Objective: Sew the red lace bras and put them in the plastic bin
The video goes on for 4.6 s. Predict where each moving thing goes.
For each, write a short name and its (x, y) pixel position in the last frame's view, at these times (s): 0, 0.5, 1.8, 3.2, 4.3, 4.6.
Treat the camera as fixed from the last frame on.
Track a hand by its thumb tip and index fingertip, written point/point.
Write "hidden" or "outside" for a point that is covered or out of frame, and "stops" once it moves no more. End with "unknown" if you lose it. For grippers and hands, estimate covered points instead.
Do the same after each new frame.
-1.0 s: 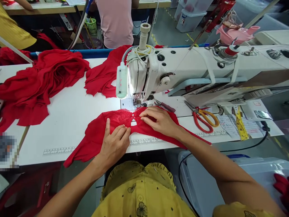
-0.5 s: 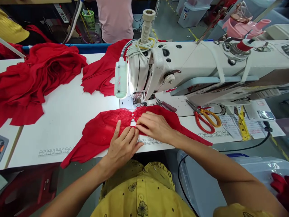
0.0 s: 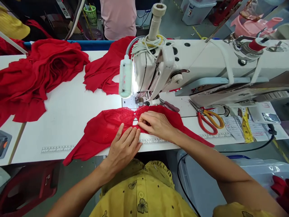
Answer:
red lace bra: (135, 118) (134, 118) (134, 119) (133, 126) outside outside
left hand: (140, 141)/(141, 130) (135, 136)/(134, 127) (131, 131)/(134, 125) unknown
right hand: (141, 122)/(143, 125) (136, 127)/(135, 128) (143, 115)/(138, 115) (167, 151)/(162, 145) unknown

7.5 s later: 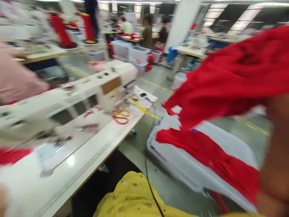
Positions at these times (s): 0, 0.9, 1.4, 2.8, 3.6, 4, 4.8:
red lace bra: hidden hidden hidden (19, 213) (41, 171) (55, 161) (61, 161)

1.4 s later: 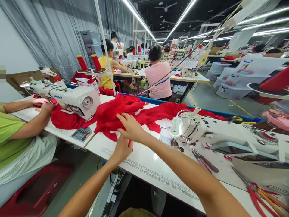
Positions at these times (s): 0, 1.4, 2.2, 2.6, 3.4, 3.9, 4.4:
bundle of red lace bras: (113, 118) (108, 121) stops
red lace bra: hidden (202, 199) (201, 177) (193, 170) (178, 164) (177, 162) (177, 162)
right hand: (120, 129)/(117, 116) (212, 192)/(208, 163) outside/(275, 180) (254, 216)/(238, 196) (183, 162)/(181, 157) (182, 158)/(178, 159) (180, 159)/(181, 161)

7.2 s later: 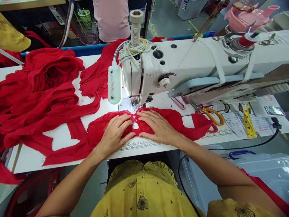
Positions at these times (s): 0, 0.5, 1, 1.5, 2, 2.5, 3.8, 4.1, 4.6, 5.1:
left hand: (134, 132)/(133, 123) (130, 128)/(131, 126) (130, 128)/(134, 121) (130, 129)/(135, 120) (130, 128)/(135, 120) (130, 127)/(135, 120) (131, 128)/(133, 115) stops

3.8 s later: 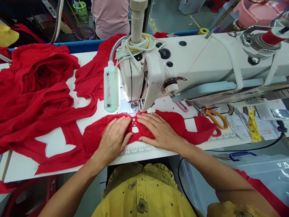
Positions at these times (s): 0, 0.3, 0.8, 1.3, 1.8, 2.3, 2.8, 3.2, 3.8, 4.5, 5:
right hand: (140, 138)/(136, 119) (140, 138)/(136, 120) (139, 139)/(136, 120) (140, 139)/(135, 120) (140, 139)/(135, 120) (140, 139)/(136, 121) (140, 139)/(136, 121) (140, 139)/(136, 120) (140, 139)/(136, 122) (140, 139)/(137, 127) (140, 139)/(137, 125)

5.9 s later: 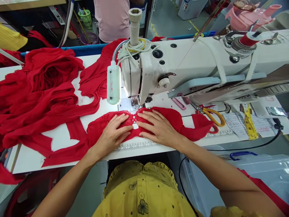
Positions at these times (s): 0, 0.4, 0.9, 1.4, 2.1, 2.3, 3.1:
left hand: (127, 132)/(133, 128) (127, 130)/(134, 127) (126, 130)/(133, 127) (126, 130)/(133, 127) (126, 135)/(134, 130) (125, 144)/(132, 138) (117, 156)/(125, 153)
right hand: (141, 133)/(136, 123) (141, 133)/(136, 123) (140, 134)/(137, 116) (140, 134)/(137, 118) (143, 137)/(139, 123) (152, 140)/(147, 130) (168, 146)/(162, 141)

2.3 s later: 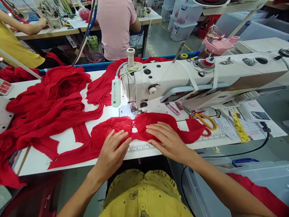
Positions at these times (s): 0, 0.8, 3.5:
left hand: (125, 145)/(132, 139) (118, 157)/(125, 153) (102, 154)/(108, 149)
right hand: (150, 140)/(145, 131) (164, 146)/(159, 142) (138, 150)/(132, 155)

